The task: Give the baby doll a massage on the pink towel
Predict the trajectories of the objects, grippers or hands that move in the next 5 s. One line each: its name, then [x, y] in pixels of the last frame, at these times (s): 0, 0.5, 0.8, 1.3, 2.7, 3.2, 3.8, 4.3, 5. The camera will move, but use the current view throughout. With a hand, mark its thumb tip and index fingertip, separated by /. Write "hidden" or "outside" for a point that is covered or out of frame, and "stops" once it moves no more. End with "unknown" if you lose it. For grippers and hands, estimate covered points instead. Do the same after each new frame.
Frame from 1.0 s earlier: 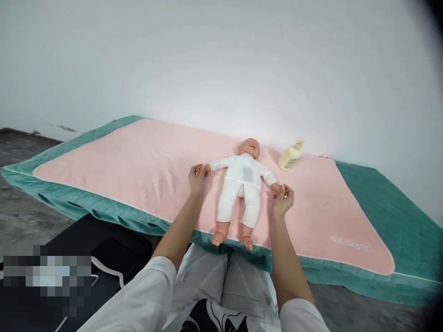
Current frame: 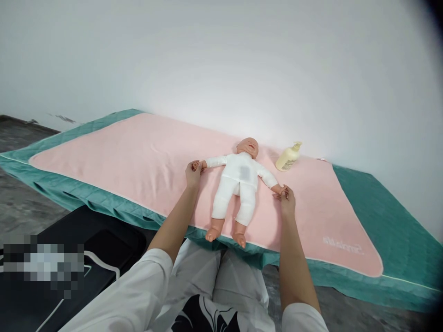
left hand: [201, 163]/[199, 162] [205, 164]/[201, 162] [204, 162]/[201, 163] [197, 162]/[200, 162] [191, 235]/[190, 227] [221, 243]/[209, 227] [219, 248]/[209, 229] [210, 249]/[206, 230] [223, 237]/[215, 231]

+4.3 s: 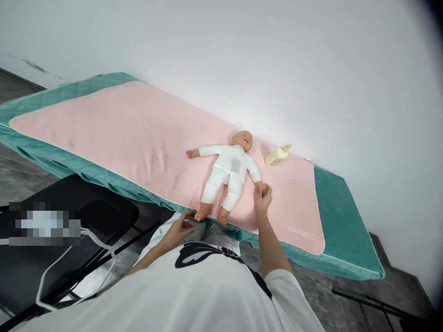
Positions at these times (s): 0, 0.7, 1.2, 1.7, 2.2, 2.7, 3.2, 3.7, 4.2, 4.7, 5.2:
left hand: [197, 227]/[195, 211] [209, 218]/[203, 212] [202, 215]/[197, 207] [200, 210]/[195, 199] [210, 193]/[207, 182] [221, 181]/[217, 170] [209, 199]/[205, 186] [196, 216]/[192, 202] [196, 216]/[193, 204] [199, 200]/[200, 188] [217, 182]/[216, 168]
right hand: [261, 187]/[265, 184] [261, 187]/[264, 184] [261, 187]/[265, 183] [263, 186]/[271, 182] [255, 170]/[257, 165] [236, 173]/[234, 166] [257, 172]/[263, 167] [262, 183]/[267, 178] [260, 187]/[263, 180] [264, 175]/[273, 169] [240, 172]/[240, 164]

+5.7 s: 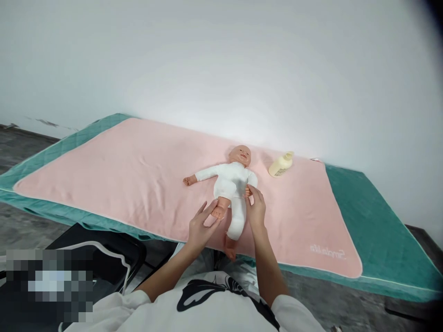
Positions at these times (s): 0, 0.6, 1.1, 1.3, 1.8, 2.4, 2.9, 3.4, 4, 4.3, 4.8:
left hand: [218, 216]/[216, 202] [203, 252]/[198, 235] [199, 251]/[195, 238] [198, 249]/[196, 237] [212, 229]/[207, 214] [220, 217]/[211, 199] [212, 232]/[210, 218] [199, 248]/[199, 235] [198, 248]/[197, 236] [202, 244]/[201, 231] [213, 230]/[210, 215]
right hand: [248, 195]/[247, 185] [275, 201]/[281, 194] [274, 203]/[280, 197] [274, 203]/[280, 196] [265, 194]/[269, 186] [242, 199]/[242, 189] [265, 197]/[273, 188] [271, 205]/[276, 198] [271, 206]/[276, 199] [275, 203]/[284, 195] [265, 204]/[275, 194]

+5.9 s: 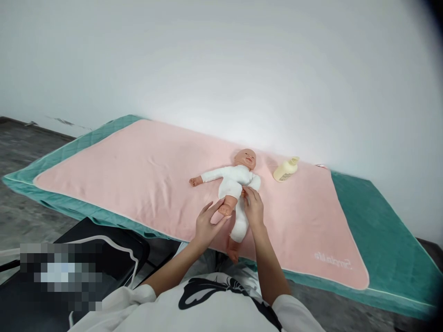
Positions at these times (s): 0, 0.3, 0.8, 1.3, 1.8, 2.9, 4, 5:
left hand: [226, 215]/[223, 200] [225, 215]/[221, 201] [209, 240]/[206, 227] [203, 249]/[201, 237] [203, 247]/[202, 235] [226, 213]/[224, 199] [212, 244]/[210, 230] [204, 249]/[204, 235]
right hand: [247, 197]/[242, 187] [252, 194]/[248, 186] [276, 198]/[283, 190] [274, 213]/[281, 203] [275, 212]/[281, 203] [246, 200]/[241, 189] [273, 210]/[275, 197] [276, 211]/[278, 200]

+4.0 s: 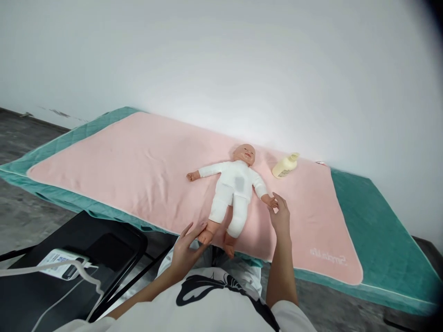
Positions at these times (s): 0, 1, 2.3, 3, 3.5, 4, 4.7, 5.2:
left hand: [207, 239]/[206, 225] [200, 243]/[200, 230] [219, 216]/[216, 201] [202, 242]/[201, 229] [199, 245]/[199, 231] [200, 241]/[199, 227] [212, 219]/[214, 204] [213, 214]/[214, 200]
right hand: [271, 206]/[273, 193] [273, 207]/[276, 196] [247, 197]/[242, 187] [273, 207]/[276, 196] [271, 210]/[275, 200] [272, 203]/[284, 195] [247, 195]/[248, 185] [243, 196]/[240, 187]

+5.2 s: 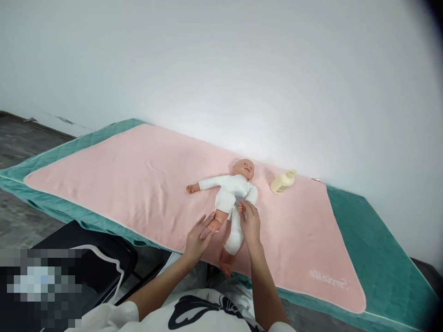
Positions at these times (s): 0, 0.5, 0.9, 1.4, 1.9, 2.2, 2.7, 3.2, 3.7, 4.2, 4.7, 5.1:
left hand: [212, 229]/[214, 215] [203, 249]/[206, 236] [192, 263]/[195, 248] [189, 268]/[187, 247] [187, 200]/[178, 189] [195, 191]/[186, 180] [194, 190]/[189, 183] [206, 183]/[201, 173] [235, 194]/[241, 191] [235, 199]/[239, 198] [214, 178]/[212, 165] [197, 179]/[194, 170]
right hand: [243, 210]/[240, 201] [268, 216]/[272, 204] [273, 224]/[280, 214] [268, 246]/[269, 237] [222, 266]/[232, 269] [220, 265]/[233, 264] [237, 270]/[249, 262] [255, 259]/[265, 248] [253, 232]/[263, 222] [252, 224]/[261, 216] [258, 241]/[270, 230] [245, 267]/[252, 252]

